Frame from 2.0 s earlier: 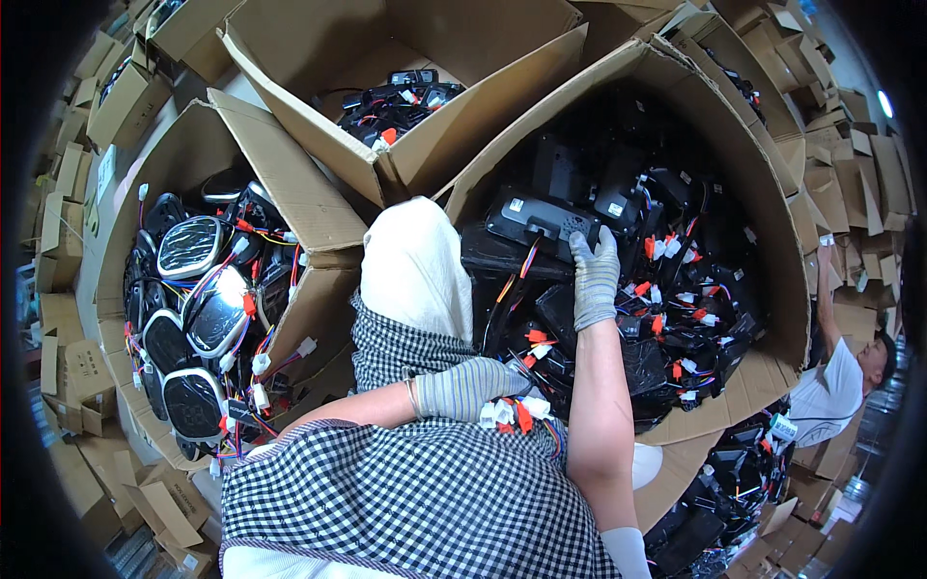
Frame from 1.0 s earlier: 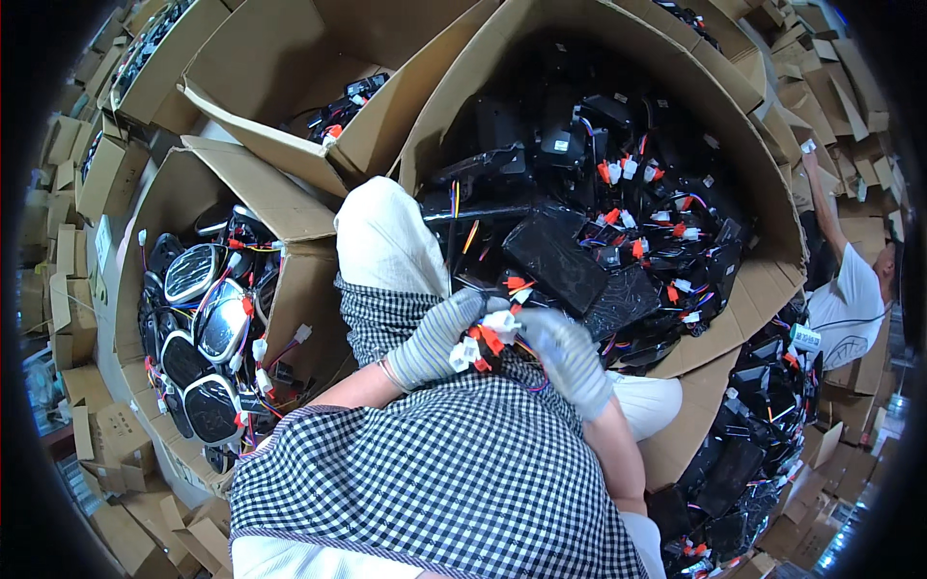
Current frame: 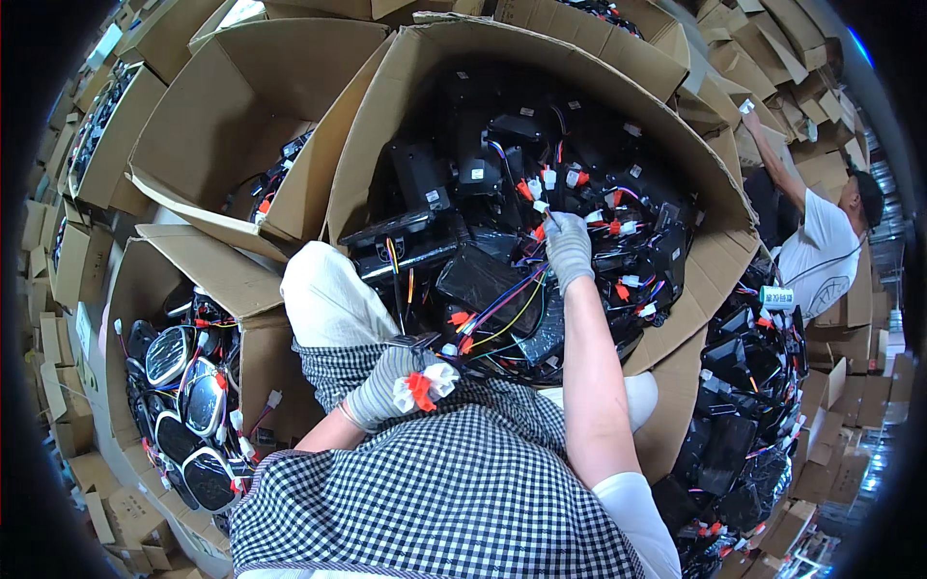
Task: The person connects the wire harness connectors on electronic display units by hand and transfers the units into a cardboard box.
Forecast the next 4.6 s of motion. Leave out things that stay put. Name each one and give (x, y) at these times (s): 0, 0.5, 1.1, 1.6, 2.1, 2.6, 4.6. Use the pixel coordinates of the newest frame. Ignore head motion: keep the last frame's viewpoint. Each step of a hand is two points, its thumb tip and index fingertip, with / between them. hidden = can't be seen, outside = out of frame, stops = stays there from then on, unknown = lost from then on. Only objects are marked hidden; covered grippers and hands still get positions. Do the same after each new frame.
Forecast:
bunch of wired display units with red and white plugs: (423, 384) (434, 334) (445, 339) (456, 359) (466, 373) (478, 401) (393, 290)
test cable with white connector: (547, 217) (519, 311) (525, 364) (493, 370) (505, 370) (519, 393) hidden
black display unit with wires: (517, 130) (538, 178) (507, 227) (507, 227) (507, 215) (508, 209) hidden
left hand: (445, 386)/(448, 372) (465, 335)/(475, 307) (463, 340)/(467, 332) (465, 370)/(481, 348) (466, 389)/(473, 358) (476, 398)/(469, 383) (414, 298)/(413, 275)
right hand: (548, 221)/(549, 219) (509, 327)/(507, 304) (546, 370)/(522, 354) (505, 364)/(500, 370) (473, 246)/(516, 208) (536, 237)/(529, 210) (445, 375)/(452, 368)

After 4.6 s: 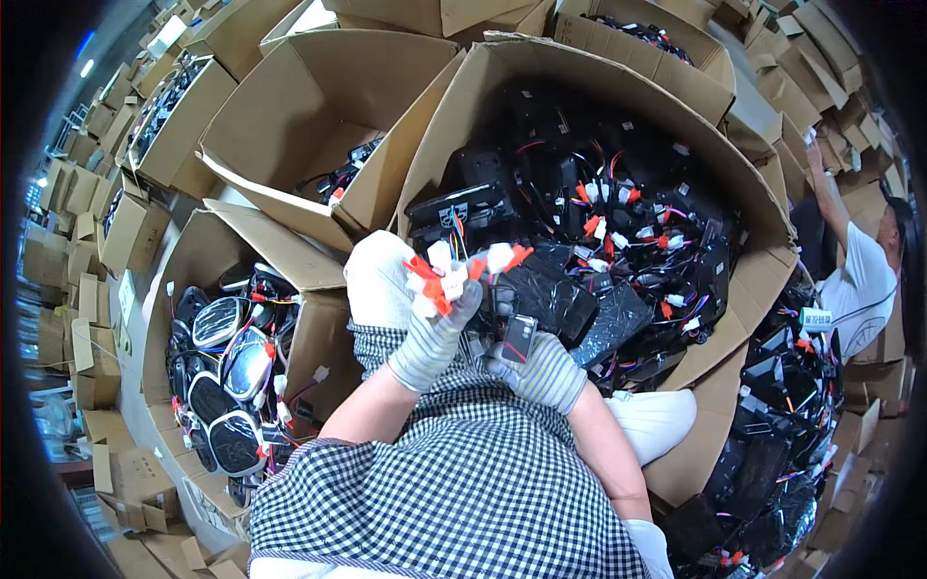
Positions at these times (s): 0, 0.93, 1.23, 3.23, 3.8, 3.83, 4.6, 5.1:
bunch of wired display units with red and white plugs: (452, 278) (475, 361) (463, 360) (488, 352) (476, 332) (477, 332) (478, 364) (438, 360)
test cable with white connector: hidden (509, 370) (499, 363) (733, 411) (574, 338) (578, 337) (548, 369) (515, 384)
left hand: (472, 286)/(472, 267) (485, 366)/(496, 351) (480, 372)/(486, 349) (497, 344)/(505, 345) (508, 344)/(506, 330) (510, 344)/(510, 330) (499, 358)/(507, 356) (438, 344)/(457, 339)
right hand: (492, 366)/(500, 361) (517, 380)/(516, 389) (505, 370)/(505, 382) (760, 407)/(763, 400) (578, 347)/(565, 353) (580, 347)/(566, 354) (571, 374)/(553, 393) (531, 387)/(520, 406)

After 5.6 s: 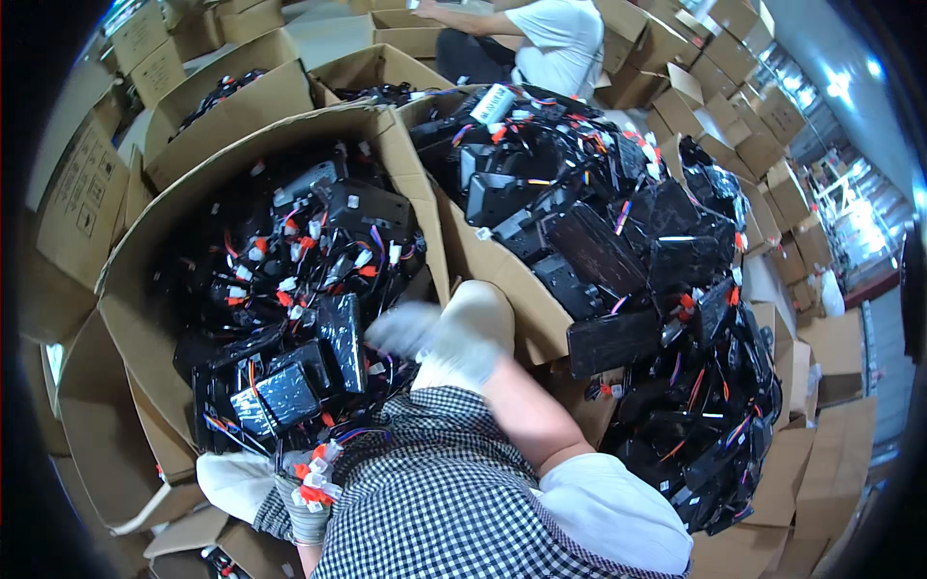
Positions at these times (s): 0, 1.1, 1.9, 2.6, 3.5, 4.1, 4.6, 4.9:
bunch of wired display units with red and white plugs: (313, 472) (258, 493) (244, 482) (257, 454) (284, 443) (311, 474) (299, 473) (267, 468)
test cable with white connector: (345, 437) (290, 347) (274, 383) (294, 406) (311, 420) (357, 443) (346, 440) (323, 448)
black display unit with wires: hidden hidden (182, 313) (212, 342) (212, 342) (213, 358) (195, 404) (195, 404)
left hand: (311, 475)/(317, 461) (304, 480)/(290, 467) (282, 451)/(263, 430) (289, 440)/(277, 422) (318, 446)/(300, 432) (327, 467)/(323, 451) (324, 456)/(313, 440) (288, 446)/(275, 431)
right hand: (398, 342)/(378, 337) (297, 342)/(308, 355) (276, 382)/(286, 389) (296, 406)/(309, 419) (321, 418)/(315, 414) (229, 336)/(230, 320) (273, 351)/(262, 358) (327, 449)/(335, 443)

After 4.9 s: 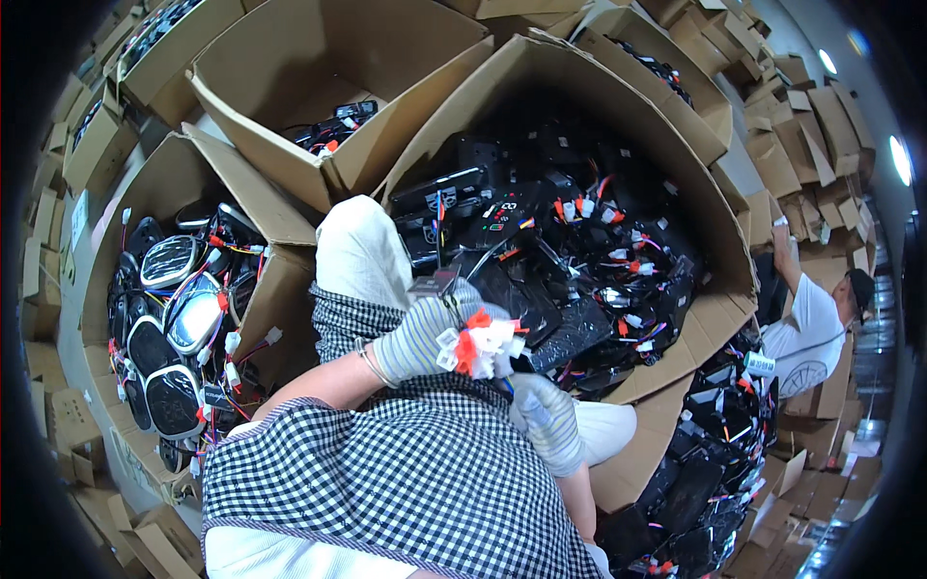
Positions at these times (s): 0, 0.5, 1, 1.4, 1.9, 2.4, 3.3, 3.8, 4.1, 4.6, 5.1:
bunch of wired display units with red and white plugs: (481, 342) (440, 143) (316, 42) (323, 120) (340, 126) stops
test cable with white connector: (505, 379) (515, 392) (505, 368) (509, 361) (520, 364) (547, 369) (515, 407) (510, 393) (490, 401) (475, 406) (488, 375)
black display unit with wires: hidden hidden (506, 247) (506, 247) (506, 247) (531, 266) (445, 260) (442, 259) (443, 256) (420, 245) (420, 245)
black display unit with wires: hidden hidden hidden hidden hidden hidden hidden hidden hidden (487, 214) (450, 50)
left hand: (480, 335)/(492, 316) outside outside (334, 121)/(334, 119) (490, 316)/(485, 304) (463, 307)/(456, 245) (493, 409)/(513, 384) (492, 402)/(500, 382) (478, 412)/(489, 389) (486, 252)/(487, 246) (453, 90)/(446, 49)
right hand: (528, 398)/(504, 382) (526, 412)/(516, 400) (515, 383)/(507, 388) (523, 372)/(510, 377) (533, 379)/(516, 378) (556, 378)/(534, 373) (540, 406)/(514, 424) (527, 397)/(502, 415) (507, 403)/(487, 423) (489, 420)/(483, 417) (491, 401)/(485, 408)

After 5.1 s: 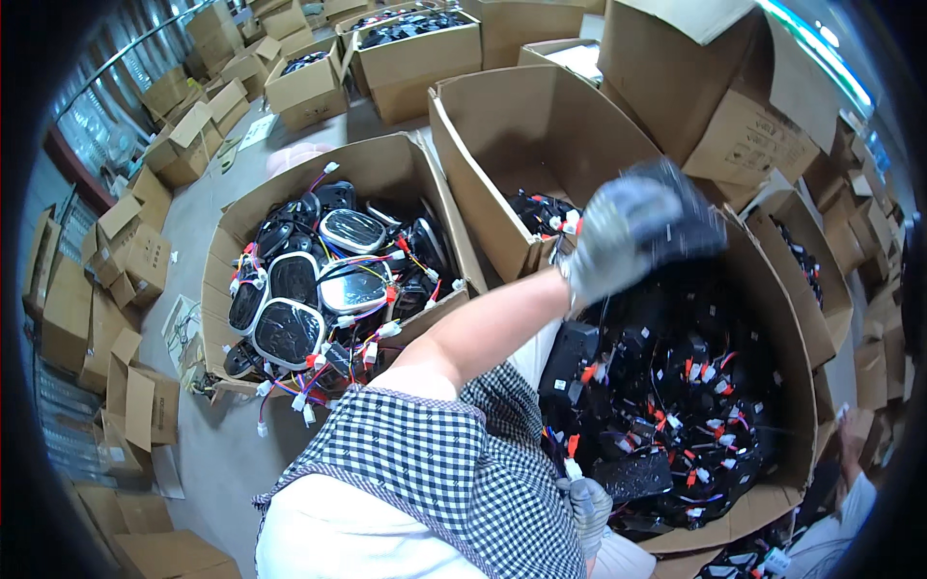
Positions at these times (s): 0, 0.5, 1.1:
left hand: (664, 245)/(674, 214) (597, 408)/(599, 396) (582, 283)/(593, 282)

